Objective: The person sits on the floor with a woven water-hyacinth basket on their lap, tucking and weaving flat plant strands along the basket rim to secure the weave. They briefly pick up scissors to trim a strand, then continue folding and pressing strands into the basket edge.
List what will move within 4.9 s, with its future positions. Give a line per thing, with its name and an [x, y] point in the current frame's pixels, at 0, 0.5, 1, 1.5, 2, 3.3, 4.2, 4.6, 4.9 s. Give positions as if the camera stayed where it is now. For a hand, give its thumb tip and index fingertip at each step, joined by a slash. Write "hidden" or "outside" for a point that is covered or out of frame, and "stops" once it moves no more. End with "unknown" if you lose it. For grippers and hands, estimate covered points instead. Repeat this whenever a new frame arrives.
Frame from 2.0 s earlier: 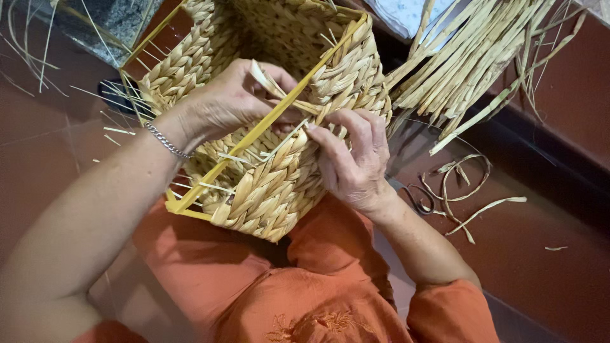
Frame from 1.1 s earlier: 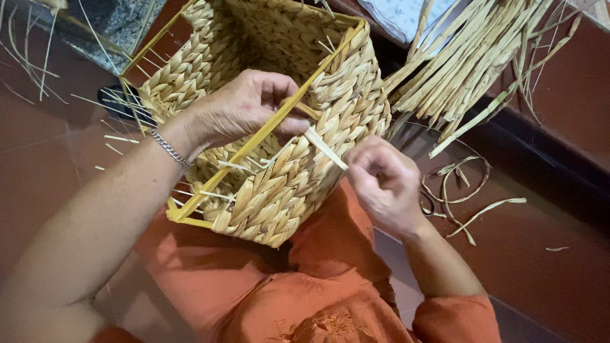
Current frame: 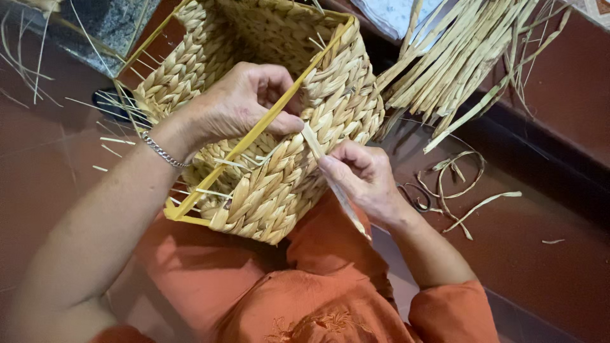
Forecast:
flat water-hyacinth weaving strand: [335, 181] [333, 167] [307, 123] [245, 71] [260, 83] [284, 93] [321, 158] [322, 181] [324, 189]
left hand: [299, 127]/[296, 112] [301, 123]/[301, 114] [290, 101]/[297, 111] [242, 54]/[256, 50] [253, 74]/[250, 62] [294, 122]/[296, 101] [289, 117]/[299, 109] [300, 98]/[305, 114] [300, 139]/[306, 111]
right hand: [325, 163]/[323, 169] [331, 157]/[320, 153] [317, 140]/[308, 109] [317, 139]/[303, 126] [325, 141]/[305, 125] [324, 141]/[315, 123] [358, 189]/[358, 192] [358, 235]/[358, 233] [384, 140]/[322, 183]

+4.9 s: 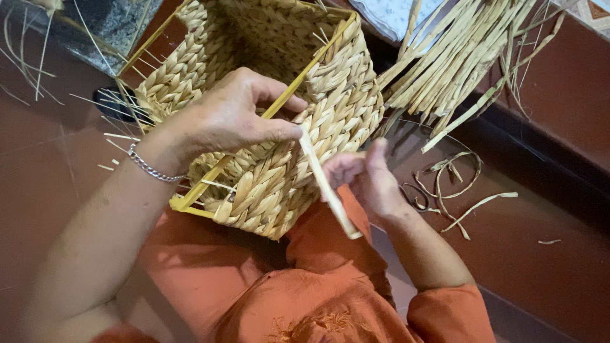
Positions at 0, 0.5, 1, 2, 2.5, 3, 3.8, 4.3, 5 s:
flat water-hyacinth weaving strand: [324, 186] [317, 176] [274, 68] [253, 83] [260, 78] [279, 104] [289, 110] [315, 168] [307, 165]
left hand: [301, 136]/[307, 109] [301, 129]/[312, 87] [269, 112]/[295, 92] [242, 69]/[245, 43] [241, 83]/[246, 93] [288, 125]/[288, 114] [292, 130]/[299, 103] [271, 89]/[290, 103] [277, 154]/[287, 137]
right hand: [383, 138]/[322, 181] [308, 164]/[317, 177] [314, 136]/[304, 119] [309, 151]/[292, 139] [309, 148]/[292, 139] [313, 158]/[294, 142] [303, 141]/[306, 137] [348, 197]/[350, 200] [307, 164]/[312, 171]

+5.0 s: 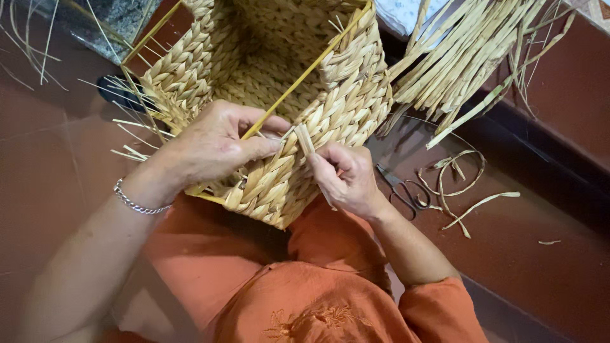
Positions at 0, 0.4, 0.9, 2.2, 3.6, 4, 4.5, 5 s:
flat water-hyacinth weaving strand: [312, 157] [315, 156] [287, 102] [279, 104] [308, 152] [305, 159] [305, 163] [311, 162]
left hand: [283, 145]/[293, 128] [278, 136]/[290, 106] [275, 120]/[294, 92] [270, 114]/[276, 100] [262, 144]/[265, 104] [272, 144]/[281, 136] [271, 138]/[281, 132] [274, 135]/[284, 117]
right hand: [312, 157]/[317, 164] [324, 163]/[319, 165] [319, 141]/[291, 118] [313, 148]/[296, 135] [326, 161]/[336, 168] [315, 190]/[325, 196] [319, 166]/[318, 151] [307, 159]/[304, 146]

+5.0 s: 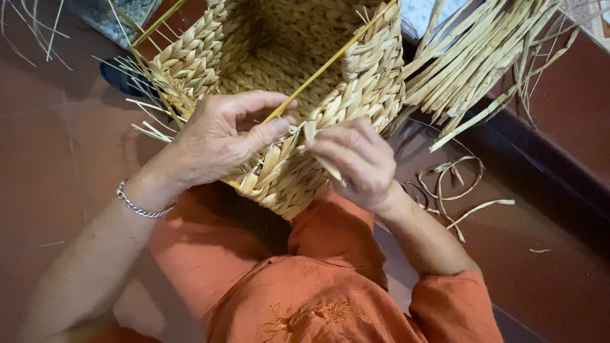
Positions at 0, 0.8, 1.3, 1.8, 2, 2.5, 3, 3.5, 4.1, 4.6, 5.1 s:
flat water-hyacinth weaving strand: [319, 155] [279, 104] [292, 116] [295, 117] [295, 117] [295, 138] [301, 150] [299, 148] [292, 117] [287, 129] [292, 131]
left hand: [285, 126]/[295, 109] [266, 96]/[270, 74] [265, 116]/[280, 112] [287, 119]/[291, 112] [285, 125]/[287, 120] [280, 127]/[293, 103] [268, 75]/[293, 99] [288, 128]/[287, 124] [283, 141]/[280, 140] [273, 114]/[290, 105] [283, 141]/[292, 125]
right hand: [314, 153]/[313, 139] [321, 137]/[311, 131] [309, 148]/[292, 137] [308, 159]/[293, 142] [312, 157]/[299, 144] [308, 147]/[313, 146] [317, 164]/[322, 165] [300, 159]/[314, 165] [314, 156]/[308, 142] [323, 148]/[296, 125] [311, 150]/[295, 141]

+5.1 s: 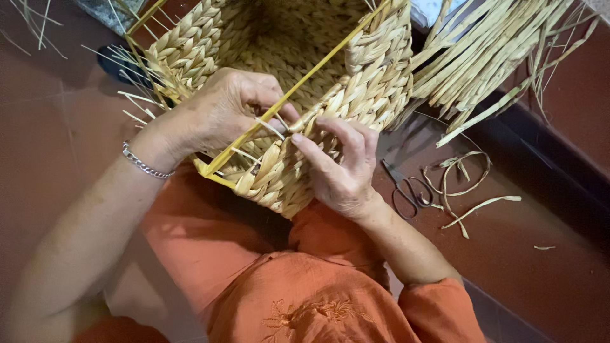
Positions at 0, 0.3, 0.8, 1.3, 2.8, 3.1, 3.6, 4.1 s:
woven water-hyacinth basket with yellow frame: [280, 91] [280, 88] [279, 89] [280, 89] [281, 89] [280, 88] [284, 91] [252, 89]
flat water-hyacinth weaving strand: [294, 126] [293, 122] [295, 124] [298, 129] [301, 137] [299, 137] [286, 134] [228, 116]
left hand: [284, 135]/[294, 119] [280, 117]/[285, 114] [286, 123]/[293, 120] [290, 133]/[286, 125] [293, 131]/[295, 128] [295, 127]/[287, 132] [175, 151]/[138, 111] [215, 153]/[165, 124]
right hand: [313, 145]/[296, 136] [312, 149]/[297, 135] [316, 155]/[297, 138] [319, 152]/[308, 136] [303, 145]/[320, 162] [300, 146]/[315, 159] [368, 136]/[414, 104] [334, 117]/[363, 83]

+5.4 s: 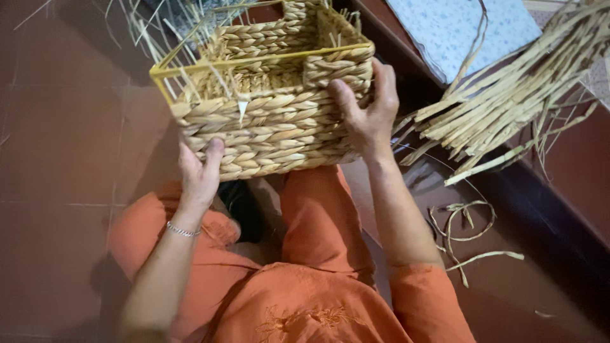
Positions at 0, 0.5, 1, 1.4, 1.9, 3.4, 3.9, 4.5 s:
woven water-hyacinth basket with yellow frame: [267, 93] [260, 10] outside outside outside [313, 41] [310, 41] [306, 60]
flat water-hyacinth weaving strand: [242, 109] outside outside outside outside [302, 76] [271, 73] [270, 96]
left hand: [222, 127]/[197, 101] [188, 28]/[164, 4] outside outside [257, 14]/outside unknown
right hand: [333, 78]/[359, 52] [343, 36]/outside outside outside [396, 21]/[419, 1] [419, 29]/[421, 67] [402, 36]/[415, 69] [402, 69]/[403, 103]

